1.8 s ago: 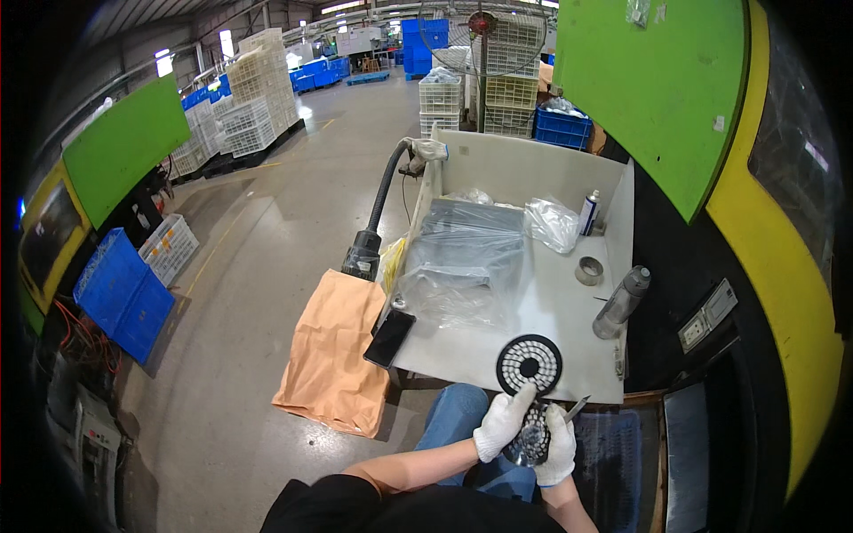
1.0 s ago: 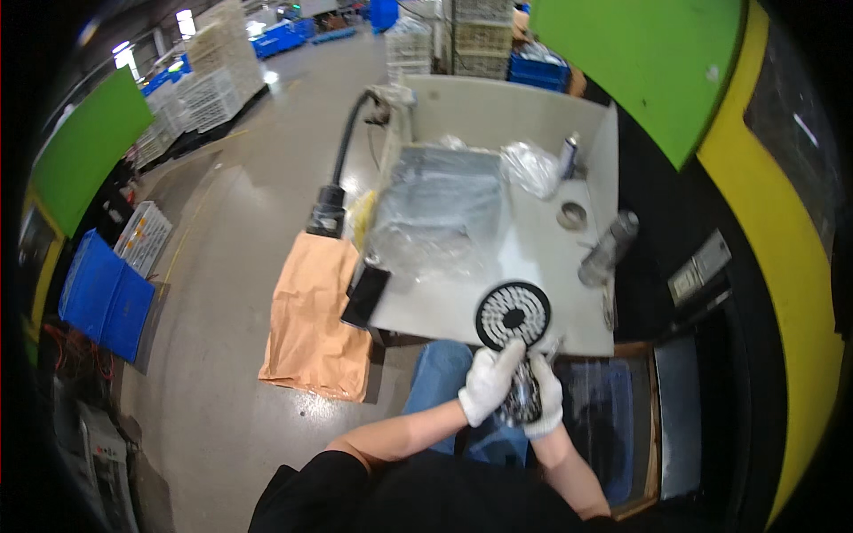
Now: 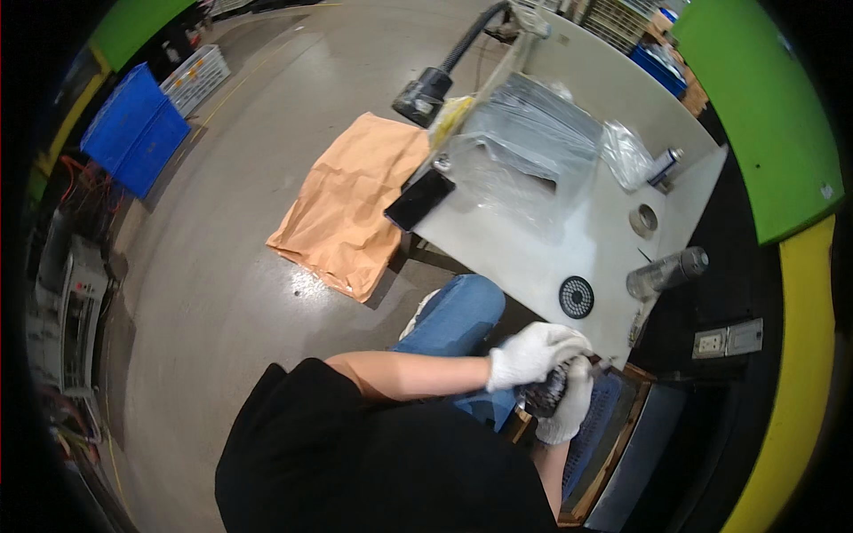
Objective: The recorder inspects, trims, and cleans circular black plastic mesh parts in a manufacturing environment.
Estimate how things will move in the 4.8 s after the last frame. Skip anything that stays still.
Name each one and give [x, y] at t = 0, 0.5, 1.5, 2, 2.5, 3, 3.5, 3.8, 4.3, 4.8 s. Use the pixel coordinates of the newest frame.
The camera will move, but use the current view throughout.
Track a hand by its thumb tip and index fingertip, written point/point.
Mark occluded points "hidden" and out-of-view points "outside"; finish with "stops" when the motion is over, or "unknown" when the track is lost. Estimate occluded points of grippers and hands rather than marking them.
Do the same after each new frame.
black round mesh disc: [546, 386] [554, 396] [543, 366] [579, 309] [572, 300] stops
small metal trimming knife: [593, 360] [615, 377] [611, 338] [610, 325] [591, 311] [590, 336] hidden hidden hidden hidden
left hand: [575, 351]/[580, 357] [595, 346]/[609, 345] [557, 336]/[568, 328] [573, 301]/[572, 280] [551, 307]/[581, 268] [539, 266]/[543, 249] [510, 244]/[504, 237] stops
right hand: [576, 363]/[564, 355] [601, 370]/[587, 356] [563, 349]/[562, 347] [597, 316]/[585, 313] [586, 310]/[595, 312] [583, 335]/[590, 335] [515, 457]/[504, 460] stops

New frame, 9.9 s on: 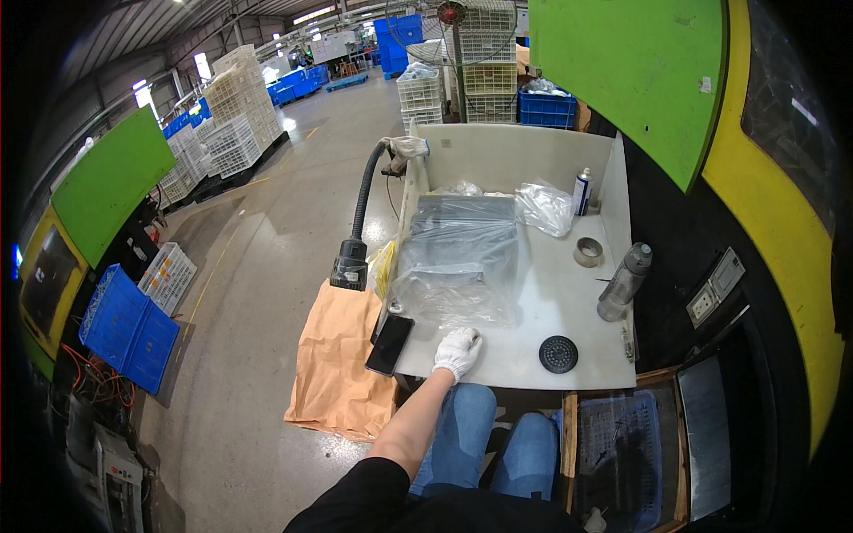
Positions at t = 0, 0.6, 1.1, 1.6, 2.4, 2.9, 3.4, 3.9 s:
black round mesh disc: hidden hidden hidden hidden hidden hidden [636, 498] [583, 502]
left hand: [480, 341]/[475, 338] [480, 342]/[475, 339] [480, 341]/[475, 339] [480, 340]/[476, 337] [471, 336]/[467, 332] [470, 335]/[467, 331] [471, 333]/[467, 331] [453, 330]/[455, 332]
right hand: [595, 504]/[584, 513] [596, 505]/[585, 516] [595, 504]/[583, 515] [595, 504]/[582, 516] [596, 507]/[582, 514] [642, 505]/[632, 514] [670, 519]/[651, 524] [591, 509]/[590, 508]

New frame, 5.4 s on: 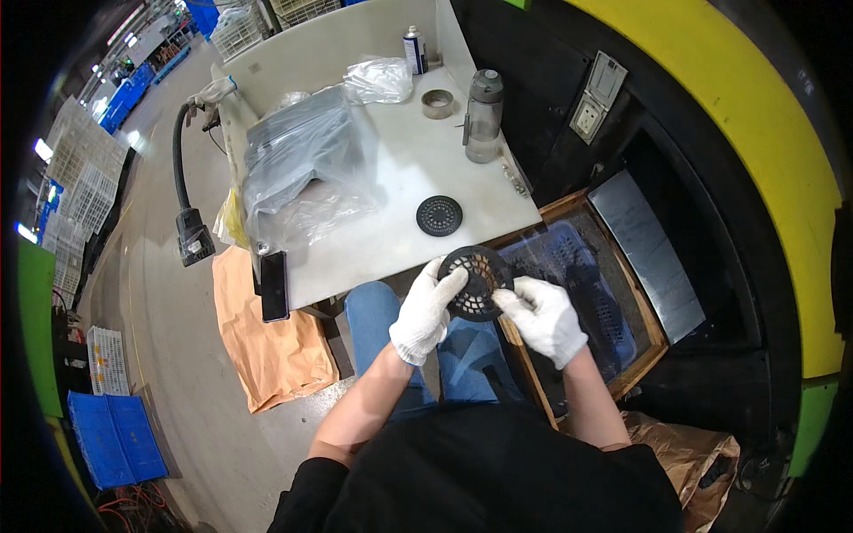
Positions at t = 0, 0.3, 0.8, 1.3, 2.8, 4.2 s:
black round mesh disc: [475, 282] [460, 308] [457, 316] [445, 295] [429, 314] [447, 218]
small metal trimming knife: hidden hidden [488, 281] hidden hidden [586, 351]
left hand: [461, 270]/[469, 259] [451, 277]/[458, 272] [448, 276]/[455, 275] [430, 276]/[427, 280] [389, 279]/[412, 281] [452, 237]/[449, 199]
right hand: [502, 304]/[511, 303] [487, 276]/[493, 277] [497, 256]/[485, 242] [449, 309]/[468, 287] [440, 291]/[441, 292] [572, 356]/[587, 345]

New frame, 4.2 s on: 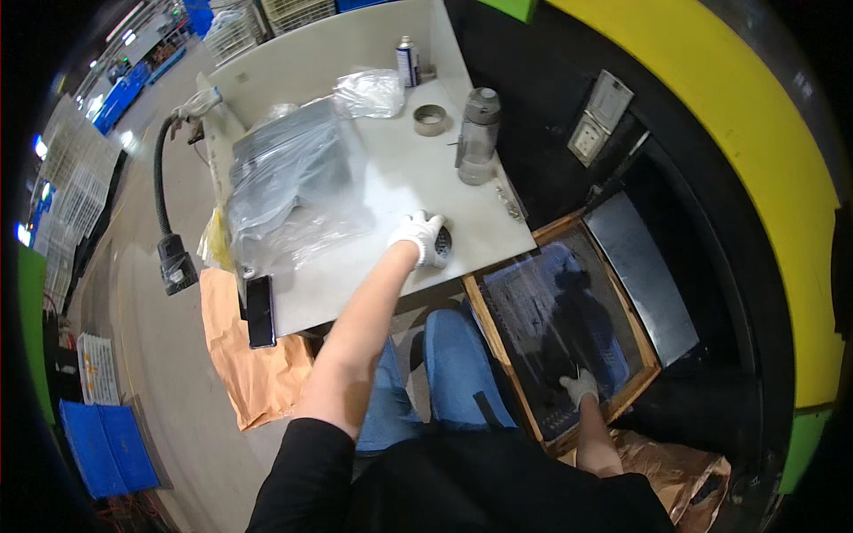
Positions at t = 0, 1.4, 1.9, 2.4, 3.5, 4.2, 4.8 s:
black round mesh disc: [437, 243] [419, 247] stops
black round mesh disc: hidden [443, 333] [446, 345] [422, 303] [452, 396] [449, 342] [451, 352]
small metal trimming knife: [577, 373] hidden [475, 310] hidden [479, 332] [493, 319] [505, 307]
left hand: [442, 263]/[440, 221] [425, 308]/[434, 303] [430, 310]/[436, 308] [388, 274]/[398, 269] [433, 336]/[446, 319] [434, 299]/[444, 288] [423, 313]/[438, 295]
right hand: [563, 378]/[579, 366] [495, 301]/[483, 289] [481, 283]/[470, 266] [469, 323]/[467, 305] [438, 345]/[433, 356] [452, 305]/[459, 316] [468, 306]/[451, 314]

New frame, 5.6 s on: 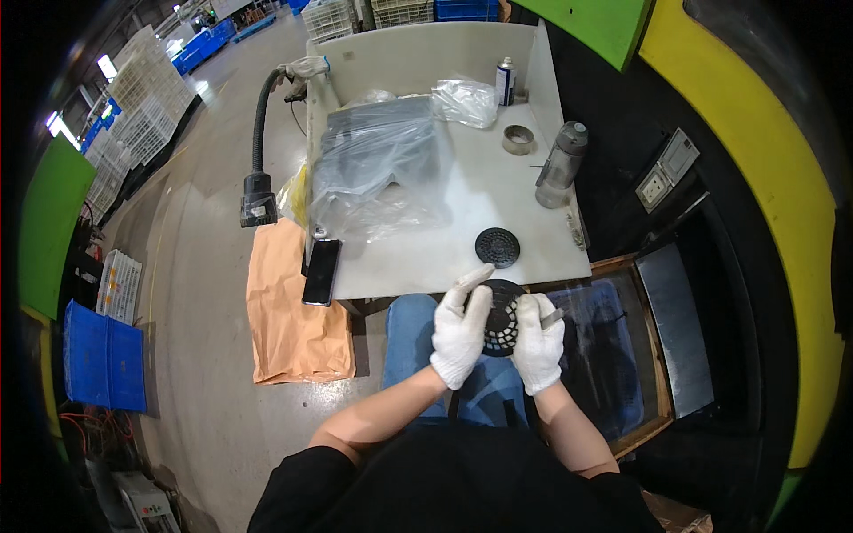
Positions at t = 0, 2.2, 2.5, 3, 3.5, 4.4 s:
black round mesh disc: [500, 317] [496, 249] stops
small metal trimming knife: [552, 317] [587, 332] [575, 329] [578, 367] [585, 342] hidden
left hand: [481, 290]/[487, 273] [482, 251]/[462, 219] [483, 252]/[465, 219] [484, 253]/[464, 219] [476, 241]/[462, 218] [467, 245]/[467, 222]
right hand: [523, 299]/[512, 311] [583, 337]/[591, 335] [572, 334]/[578, 336] [569, 374]/[577, 376] [572, 350]/[577, 356] [713, 531]/[714, 527]

